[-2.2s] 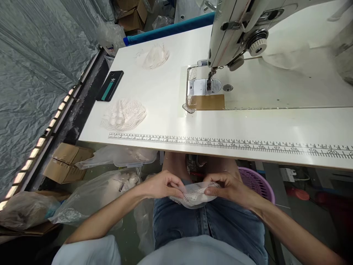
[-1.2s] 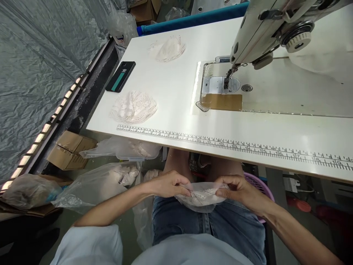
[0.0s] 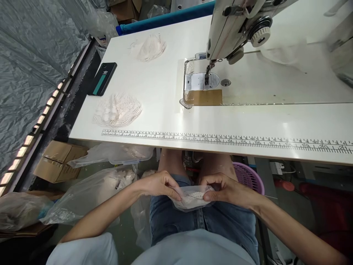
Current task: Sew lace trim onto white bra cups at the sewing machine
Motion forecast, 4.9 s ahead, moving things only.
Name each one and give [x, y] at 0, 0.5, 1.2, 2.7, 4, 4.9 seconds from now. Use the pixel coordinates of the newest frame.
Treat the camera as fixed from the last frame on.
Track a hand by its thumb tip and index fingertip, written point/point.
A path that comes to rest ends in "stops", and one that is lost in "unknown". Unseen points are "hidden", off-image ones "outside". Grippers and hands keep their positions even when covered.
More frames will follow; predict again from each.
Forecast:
left hand: [183, 202]/[187, 198] [181, 203]/[186, 198] [186, 204]/[187, 198] [191, 200]/[185, 200] [194, 202]/[184, 201] [195, 205]/[190, 207]
right hand: [204, 199]/[203, 199] [200, 199]/[199, 199] [198, 198]/[194, 197] [196, 193]/[197, 199] [194, 195]/[197, 199] [196, 204]/[203, 209]

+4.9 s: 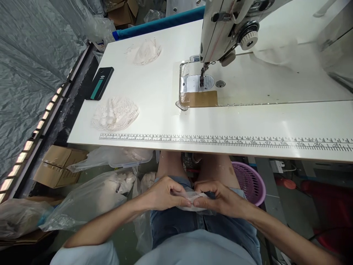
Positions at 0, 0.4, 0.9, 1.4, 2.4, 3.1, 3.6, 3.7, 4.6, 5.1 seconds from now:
white bra cup with lace trim: [194, 199] [201, 208] [195, 194] [194, 194] [195, 197] stops
left hand: [194, 207]/[188, 209] [195, 206]/[193, 207] [192, 197]/[193, 195] [190, 201]/[191, 196] [184, 198]/[188, 196] [192, 203]/[196, 198] [187, 203]/[191, 199] [185, 203]/[190, 199] [185, 201]/[189, 196] [186, 201]/[189, 196]
right hand: [194, 207]/[201, 211] [200, 205]/[210, 212] [203, 194]/[202, 194] [199, 194]/[200, 196] [207, 192]/[208, 193] [205, 193]/[206, 195] [206, 197]/[204, 197] [206, 197]/[204, 197] [205, 197]/[201, 194] [205, 200]/[197, 192]

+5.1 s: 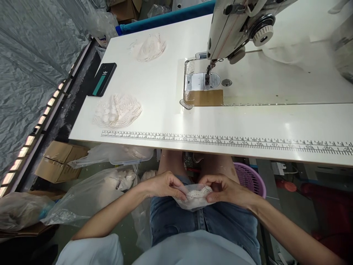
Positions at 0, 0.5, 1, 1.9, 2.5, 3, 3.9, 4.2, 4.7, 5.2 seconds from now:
white bra cup with lace trim: [195, 197] [191, 196] [195, 198] [184, 198] [193, 199] [190, 197] [241, 199] [243, 198] [221, 191] [247, 198]
small crumpled pale lace piece: [109, 110] [109, 110] [109, 110] [109, 110] [109, 110] [109, 110] [122, 106] [109, 113] stops
left hand: [188, 201]/[191, 196] [185, 199]/[189, 196] [186, 200]/[188, 197] [196, 184]/[193, 182] [188, 190]/[186, 187] [186, 185]/[170, 183] [159, 83]/[154, 78] [250, 206]/[229, 187] [241, 192]/[228, 186] [274, 197]/[250, 194]
right hand: [208, 200]/[199, 192] [203, 197]/[202, 198] [206, 199]/[205, 200] [200, 188]/[195, 170] [207, 187]/[207, 196] [204, 198]/[200, 192] [263, 168]/[250, 174] [278, 188]/[260, 194] [246, 189]/[240, 188] [265, 196]/[260, 194]

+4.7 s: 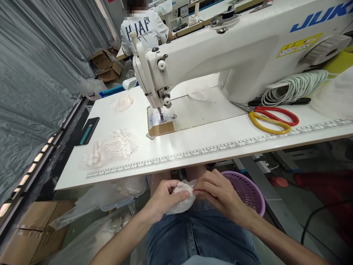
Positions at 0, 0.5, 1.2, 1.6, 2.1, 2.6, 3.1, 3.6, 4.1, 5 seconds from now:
white bra cup with lace trim: [183, 197] [201, 197] [228, 200] [228, 196] [236, 205] [242, 200] [226, 196] [227, 190] [225, 192] [233, 195]
left hand: [192, 193]/[190, 193] [213, 190]/[206, 194] [244, 194]/[230, 199] [241, 191]/[230, 196] [246, 202]/[233, 205] [251, 195]/[240, 202] [229, 192]/[227, 195] [225, 200]/[228, 204] [228, 198]/[231, 203] [224, 196]/[231, 196]
right hand: [197, 189]/[195, 191] [212, 191]/[209, 191] [252, 197]/[245, 205] [242, 197]/[238, 197] [251, 203]/[246, 212] [252, 195]/[240, 186] [233, 193]/[237, 201] [251, 195]/[238, 198] [239, 192]/[244, 199] [247, 192]/[246, 199]

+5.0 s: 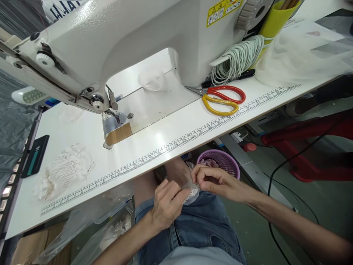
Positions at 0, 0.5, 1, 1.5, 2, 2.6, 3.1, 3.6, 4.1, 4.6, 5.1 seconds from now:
white bra cup with lace trim: [190, 191] [185, 184] [182, 196] [181, 199] [184, 198] [175, 203] [167, 212] [165, 216] [161, 217] stops
left hand: [183, 193]/[191, 190] [177, 187]/[183, 189] [181, 195]/[173, 196] [181, 186]/[180, 198] [181, 190]/[178, 201] [173, 197]/[171, 202] [159, 207]/[161, 213] [156, 216]/[158, 215] [157, 220]/[157, 217] [152, 221]/[156, 217] [157, 218]/[158, 215]
right hand: [200, 185]/[201, 192] [210, 184]/[202, 170] [196, 184]/[193, 181] [189, 194]/[185, 192] [202, 187]/[204, 192] [178, 208]/[188, 208] [169, 207]/[178, 215] [165, 208]/[174, 217] [163, 219]/[167, 219] [162, 221]/[169, 218] [162, 218]/[170, 217]

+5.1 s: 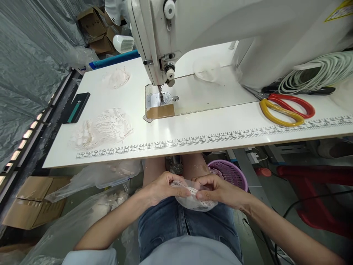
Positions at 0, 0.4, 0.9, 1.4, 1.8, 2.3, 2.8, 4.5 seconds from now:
white bra cup with lace trim: [194, 196] [203, 212] [182, 185] [149, 123] [152, 120] [153, 110] [154, 104] hidden
left hand: [193, 196]/[188, 195] [195, 194]/[192, 192] [183, 179]/[180, 177] [151, 102]/[155, 104] [155, 106]/[155, 112] [149, 98]/[151, 101] [153, 102]/[160, 104] unknown
right hand: [197, 198]/[199, 200] [197, 187]/[187, 177] [188, 175]/[195, 173] [163, 111]/[163, 118] [166, 106]/[162, 113] [174, 101]/[164, 100] [175, 101]/[164, 100] [167, 100]/[167, 107]

